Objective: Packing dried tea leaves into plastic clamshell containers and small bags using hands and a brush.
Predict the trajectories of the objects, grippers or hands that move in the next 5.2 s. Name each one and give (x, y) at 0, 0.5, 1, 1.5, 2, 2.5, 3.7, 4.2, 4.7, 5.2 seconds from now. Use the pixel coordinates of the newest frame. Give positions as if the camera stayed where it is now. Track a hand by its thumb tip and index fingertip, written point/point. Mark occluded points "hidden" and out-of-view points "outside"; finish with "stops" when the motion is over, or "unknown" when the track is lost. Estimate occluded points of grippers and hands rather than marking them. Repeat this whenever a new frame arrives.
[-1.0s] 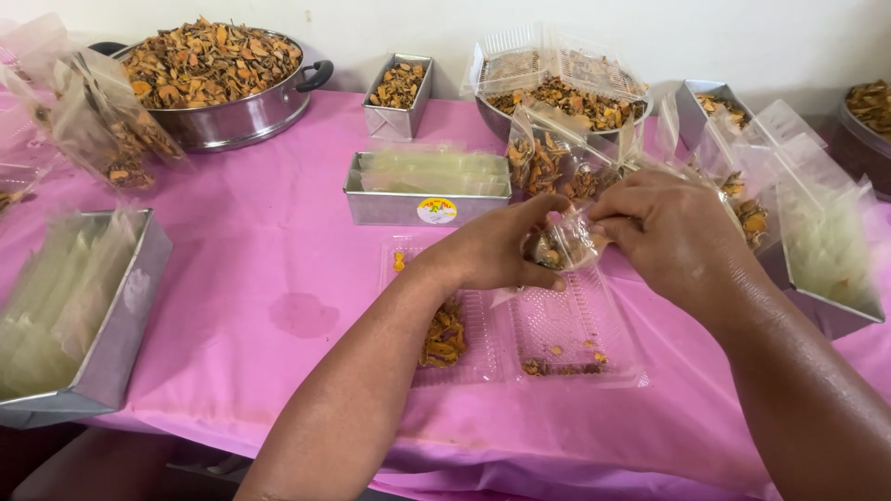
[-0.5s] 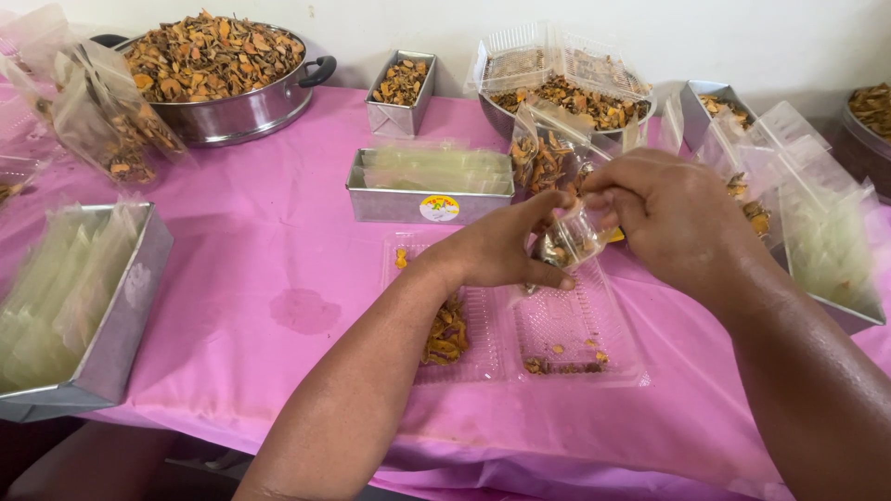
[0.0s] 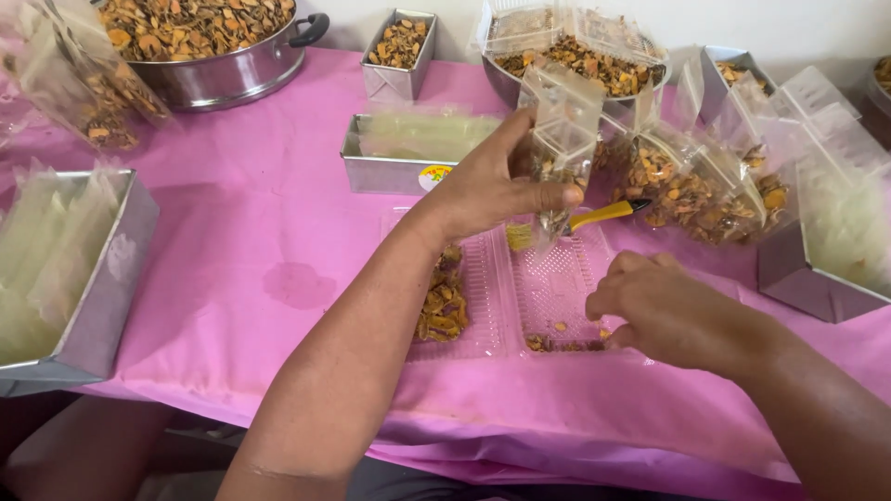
small clear zip bag of dried tea: (562, 150) (566, 166) (565, 165) (570, 166) (571, 165) (574, 164) (574, 190) (576, 206) (587, 202) (560, 161)
left hand: (578, 193)/(567, 113) (579, 206)/(559, 113) (578, 207)/(557, 112) (583, 213)/(579, 129) (586, 214)/(582, 133) (586, 213)/(581, 131) (588, 247)/(581, 146) (571, 258)/(586, 165) (588, 256)/(597, 171) (574, 193)/(555, 115)
right hand: (624, 338)/(603, 331) (604, 331)/(605, 346) (609, 343)/(612, 352) (566, 342)/(542, 334) (546, 353)/(535, 359) (545, 350)/(528, 322) (558, 343)/(549, 335) (614, 185)/(605, 165) (647, 155)/(639, 138) (602, 366)/(597, 355)

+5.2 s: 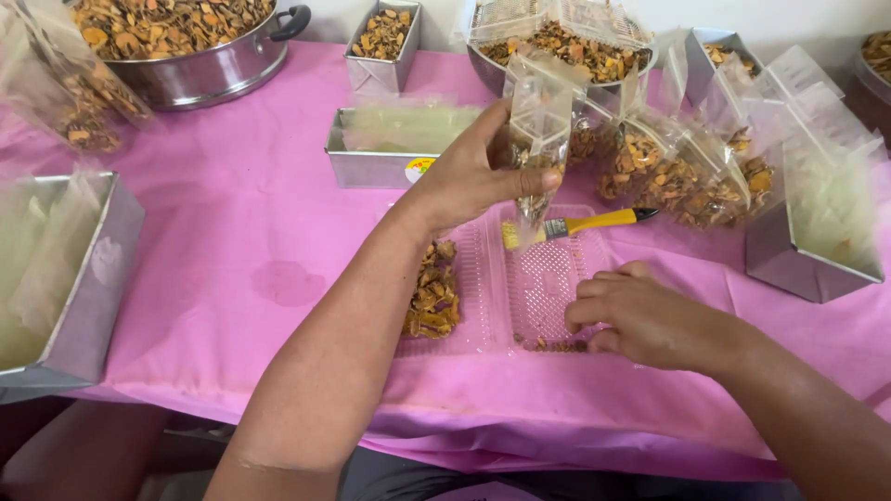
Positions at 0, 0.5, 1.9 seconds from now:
small clear zip bag of dried tea: (539, 150) (540, 153) (564, 197)
left hand: (552, 182)/(533, 104) (565, 190)/(542, 106) (559, 250)/(572, 158)
right hand: (590, 353)/(585, 342) (582, 350)/(573, 356) (629, 194)/(622, 192)

